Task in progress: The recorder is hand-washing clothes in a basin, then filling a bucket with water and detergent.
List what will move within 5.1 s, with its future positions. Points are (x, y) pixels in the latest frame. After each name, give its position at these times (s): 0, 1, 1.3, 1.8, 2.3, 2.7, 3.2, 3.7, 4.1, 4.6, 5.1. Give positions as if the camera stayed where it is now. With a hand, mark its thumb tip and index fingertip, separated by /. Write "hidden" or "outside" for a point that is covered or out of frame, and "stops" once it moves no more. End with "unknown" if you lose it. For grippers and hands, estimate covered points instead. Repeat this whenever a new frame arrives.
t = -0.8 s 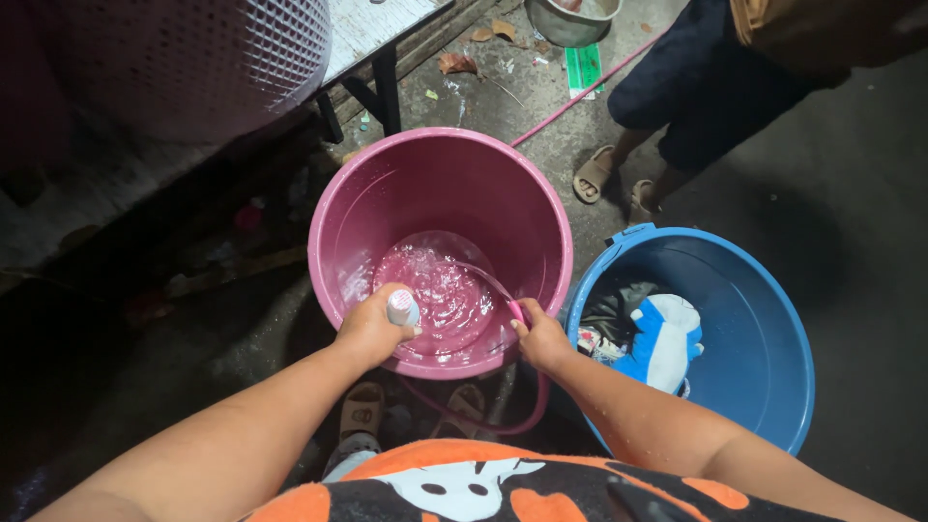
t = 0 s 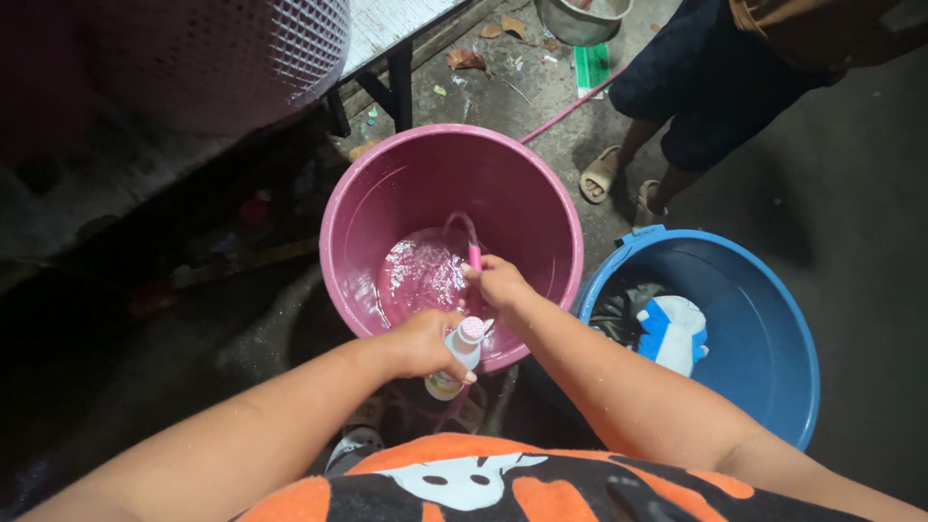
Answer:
small white bleach bottle: (455, 358) (447, 351) (443, 341) (484, 322) (473, 318) (454, 324) (453, 327) (455, 342) (450, 336) stops
pink water hose: (476, 270) (445, 277) (428, 309) (382, 297) (362, 308) (372, 310) (372, 317) (368, 319) (370, 315) stops
left hand: (468, 382)/(474, 344) (459, 347)/(452, 332) (458, 330)/(447, 320) (368, 324)/(415, 271) (337, 330)/(388, 287) (338, 337)/(387, 306) (332, 341)/(386, 320) (349, 349)/(386, 317) stops
right hand: (463, 266)/(464, 269) (463, 340)/(463, 310) (431, 362)/(447, 316) (478, 343)/(505, 325) (467, 338)/(493, 324) (446, 334)/(476, 325) (448, 343)/(474, 332) (460, 361)/(480, 346) (446, 349)/(475, 338) (449, 348)/(475, 334) (456, 348)/(474, 333)

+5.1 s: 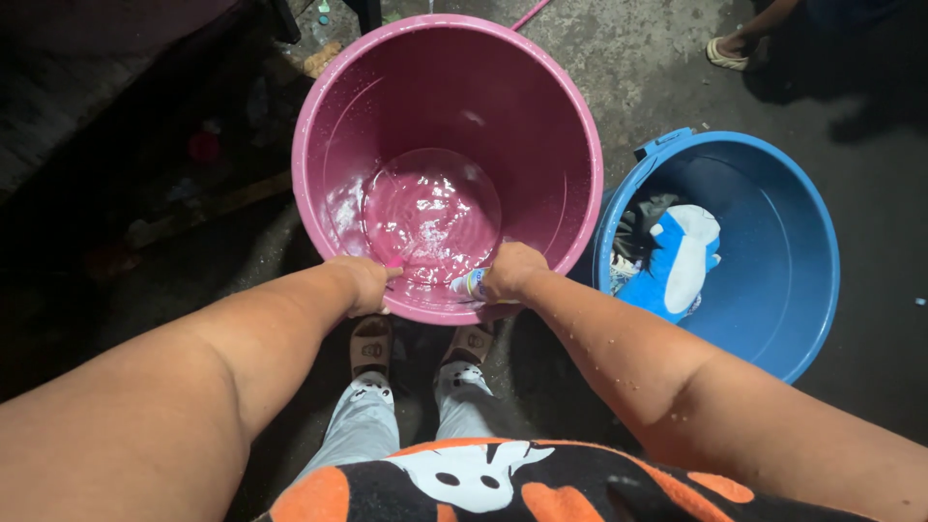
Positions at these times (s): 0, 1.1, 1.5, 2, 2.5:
small white bleach bottle: (476, 283) (488, 280) (505, 279) (509, 280) (508, 268)
right hand: (489, 298)/(505, 279) (488, 297)/(515, 279) (512, 278)/(523, 256) (534, 313)/(542, 280) (515, 304)/(539, 268)

